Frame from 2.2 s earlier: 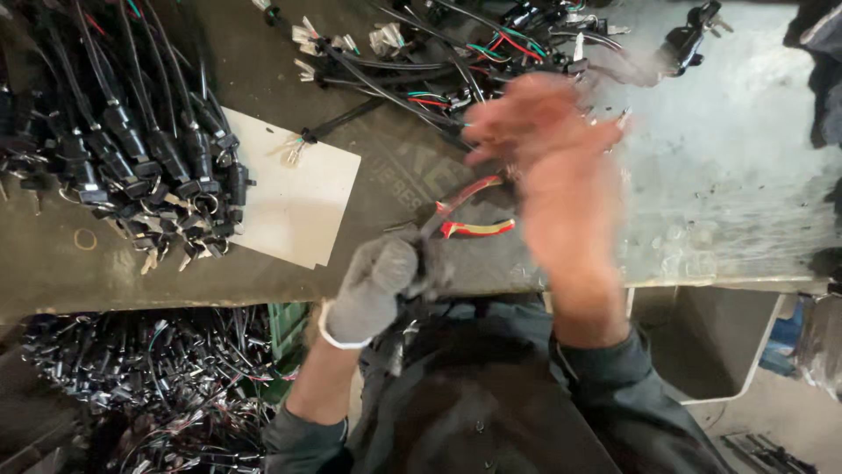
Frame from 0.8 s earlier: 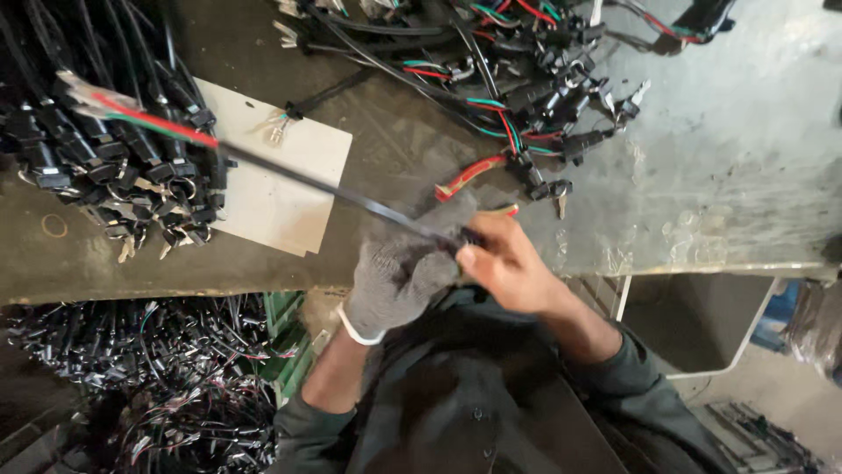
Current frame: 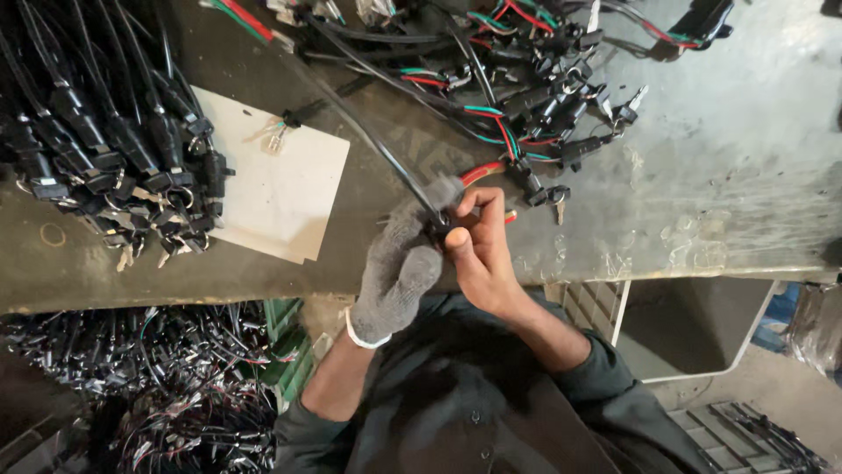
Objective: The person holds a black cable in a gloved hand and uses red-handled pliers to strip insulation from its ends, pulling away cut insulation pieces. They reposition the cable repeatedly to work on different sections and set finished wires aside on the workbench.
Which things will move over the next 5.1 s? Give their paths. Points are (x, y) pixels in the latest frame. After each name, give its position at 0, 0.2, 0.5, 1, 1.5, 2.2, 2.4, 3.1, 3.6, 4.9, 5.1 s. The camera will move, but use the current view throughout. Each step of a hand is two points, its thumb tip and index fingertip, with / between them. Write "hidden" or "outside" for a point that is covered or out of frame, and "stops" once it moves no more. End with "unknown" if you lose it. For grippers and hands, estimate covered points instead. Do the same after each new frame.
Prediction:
red and yellow handled pliers: (476, 179) (476, 179) (463, 188) (459, 258) (451, 256) (454, 265) (455, 259) (437, 234) (458, 202) stops
black key switch with cable: (375, 145) (328, 151) (383, 135) (506, 188) (433, 166) (474, 155) (477, 163) (463, 138) hidden hidden hidden
black key switch with cable: hidden hidden hidden hidden hidden hidden hidden hidden (511, 41) (325, 273) (530, 319)
left hand: (427, 244)/(436, 207) (387, 237)/(397, 203) (397, 252)/(410, 234) (407, 282)/(418, 228) (441, 293)/(397, 226) (417, 271)/(405, 232) (439, 292)/(405, 225) (419, 262)/(382, 200) (364, 222)/(308, 169) (338, 257)/(374, 269) (500, 326)/(497, 306)
right hand: (443, 242)/(451, 212) (424, 289)/(443, 212) (454, 211)/(478, 171) (424, 256)/(453, 225) (453, 264)/(454, 233) (439, 276)/(457, 249) (442, 263)/(461, 245) (426, 246)/(447, 215) (517, 72)/(533, 69) (436, 288)/(448, 257) (574, 356)/(519, 341)

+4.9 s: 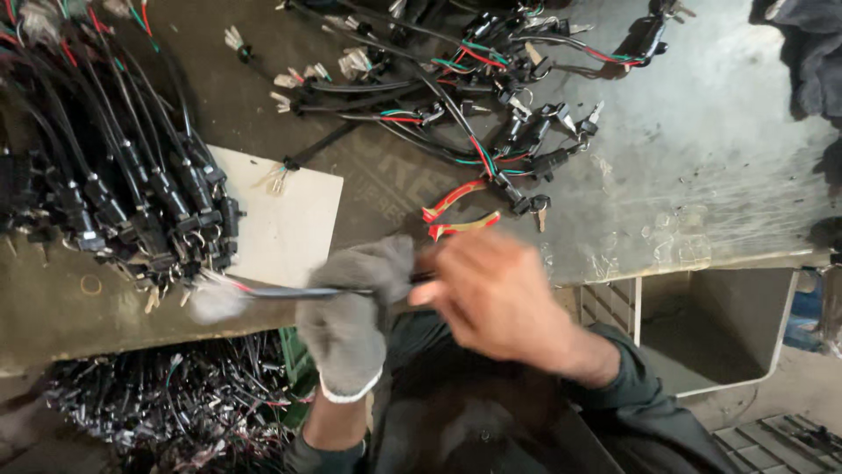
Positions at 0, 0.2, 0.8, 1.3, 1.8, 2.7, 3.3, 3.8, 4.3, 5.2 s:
red and yellow handled pliers: (443, 219) (443, 219) (443, 219) (443, 219) (443, 219) (443, 219) (443, 219) (443, 219) (506, 215) (440, 267)
black key switch with cable: (322, 292) (506, 315) (393, 178) (308, 251) (320, 228) (365, 193) (351, 231) (342, 149) (461, 169) (452, 179)
left hand: (334, 277)/(366, 286) (489, 331)/(484, 312) (391, 247)/(410, 223) (433, 277)/(406, 254) (439, 272)/(414, 238) (439, 278)/(442, 231) (436, 312)/(440, 295) (372, 249)/(384, 225) (399, 277)/(420, 246) (438, 304)/(394, 244)
right hand: (425, 300)/(434, 271) (515, 324)/(487, 328) (436, 221)/(422, 185) (443, 269)/(432, 238) (451, 272)/(437, 240) (448, 276)/(444, 274) (454, 320)/(433, 308) (432, 277)/(437, 206) (488, 252)/(476, 236) (445, 276)/(436, 249)

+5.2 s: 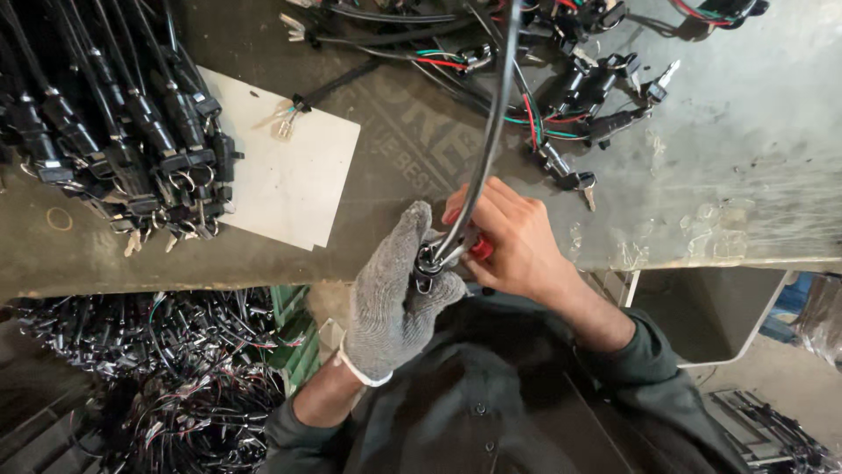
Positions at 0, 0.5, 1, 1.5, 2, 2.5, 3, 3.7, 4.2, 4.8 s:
red and yellow handled pliers: (468, 241) (487, 244) (482, 246) (477, 249) (471, 191) (484, 188) stops
black key switch with cable: (492, 138) (516, 140) (517, 233) (527, 215) (106, 97) hidden hidden hidden hidden hidden
black key switch with cable: (521, 84) (521, 84) (521, 84) (521, 84) (521, 84) (485, 144) (534, 124) (691, 215) hidden hidden
black key switch with cable: (684, 9) (684, 9) (684, 9) (684, 9) (684, 9) (684, 9) (684, 9) (684, 9) (684, 9) outside
left hand: (456, 278)/(416, 208) (448, 260)/(425, 217) (461, 319)/(459, 237) (465, 290)/(451, 216) (216, 199)/(105, 148) (522, 291)/(507, 202) (462, 268)/(460, 223) (481, 266)/(472, 222) (479, 246)/(476, 210) (490, 250)/(490, 218)
right hand: (462, 245)/(458, 215) (481, 244)/(497, 224) (438, 252)/(467, 236) (462, 254)/(467, 233) (464, 178)/(500, 121) (507, 195)/(521, 200) (516, 157)/(485, 176) (712, 130)/(681, 139) outside outside

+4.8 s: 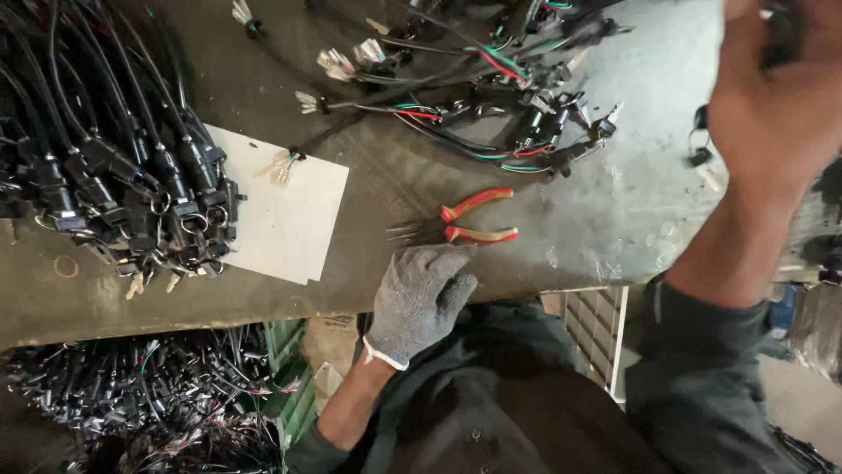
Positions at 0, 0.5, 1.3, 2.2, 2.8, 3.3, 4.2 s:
black key switch with cable: (737, 33) (568, 174) (326, 276) (327, 228) (329, 236) (336, 236) (333, 245)
left hand: (475, 282)/(471, 251) (495, 275)/(491, 236) (386, 289)/(407, 264) (418, 259)/(414, 233) (450, 279)/(429, 246) (442, 276)/(428, 247) (443, 288)/(450, 250)
right hand: (734, 47)/(737, 33) (553, 212)/(521, 217) (448, 307)/(456, 267) (445, 279)/(430, 249) (456, 280)/(444, 241) (457, 276)/(455, 241) (448, 277)/(430, 269)

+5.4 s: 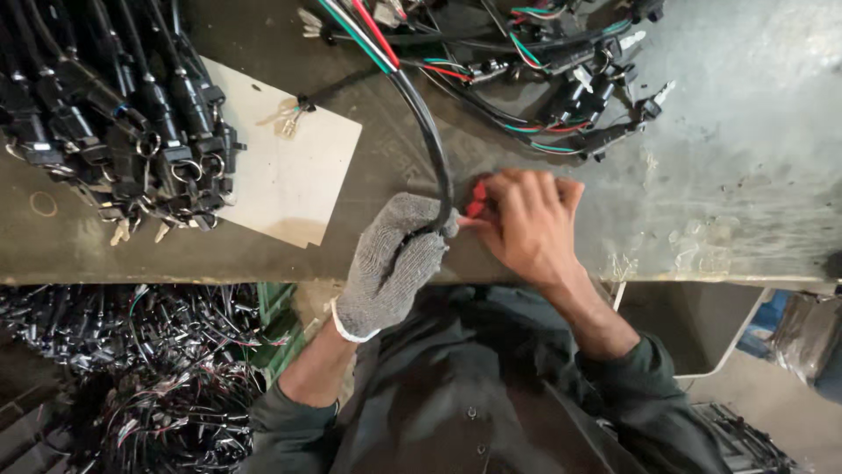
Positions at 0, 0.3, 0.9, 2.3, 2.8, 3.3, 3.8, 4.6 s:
red and yellow handled pliers: (478, 200) (526, 220) (475, 249) (481, 266) (470, 253) (502, 251) (485, 248) (493, 197)
black key switch with cable: (429, 132) (492, 138) (497, 160) (535, 188) (495, 156) (538, 173) (511, 151) hidden
left hand: (433, 238)/(445, 219) (429, 263)/(449, 234) (450, 303)/(430, 216) (466, 305)/(466, 233) (459, 278)/(434, 208) (476, 302)/(479, 234) (460, 270)/(433, 203) (440, 227)/(422, 163)
right hand: (471, 223)/(496, 182) (499, 231)/(494, 215) (453, 248)/(463, 228) (430, 255)/(458, 235) (458, 259)/(468, 236) (448, 222)/(478, 219) (474, 250)/(492, 230) (620, 84)/(626, 62)

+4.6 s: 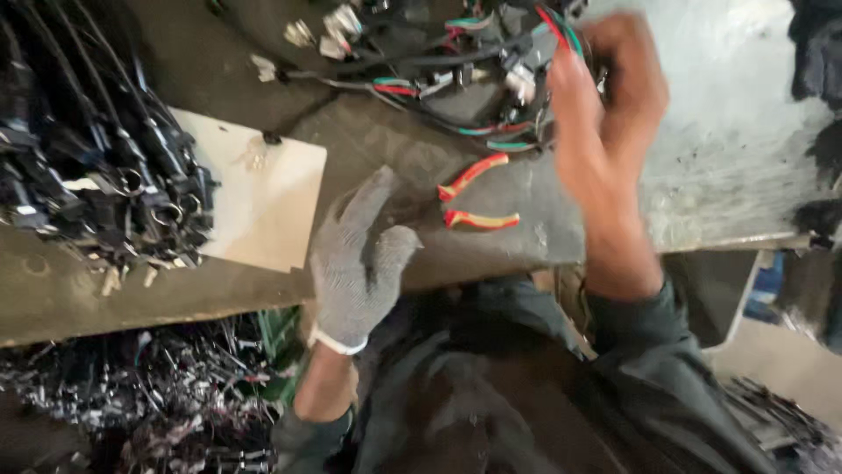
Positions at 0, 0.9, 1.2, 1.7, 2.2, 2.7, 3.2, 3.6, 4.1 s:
black key switch with cable: (559, 46) (342, 302) (415, 285) (528, 309) (432, 191) (299, 245) (291, 248) (338, 237) (347, 194)
left hand: (410, 236)/(384, 178) (368, 305)/(371, 269) (373, 283)/(380, 264) (538, 343)/(503, 293) (413, 268)/(442, 268) (424, 253)/(408, 230) (436, 251)/(401, 223) (431, 254)/(413, 212) (450, 295)/(455, 260)
right hand: (551, 78)/(553, 58) (409, 307)/(429, 299) (419, 285)/(431, 271) (779, 208)/(683, 295) (518, 95)/(447, 98) (446, 255)/(439, 211) (457, 250)/(446, 219) (448, 242)/(435, 218) (454, 280)/(429, 269)

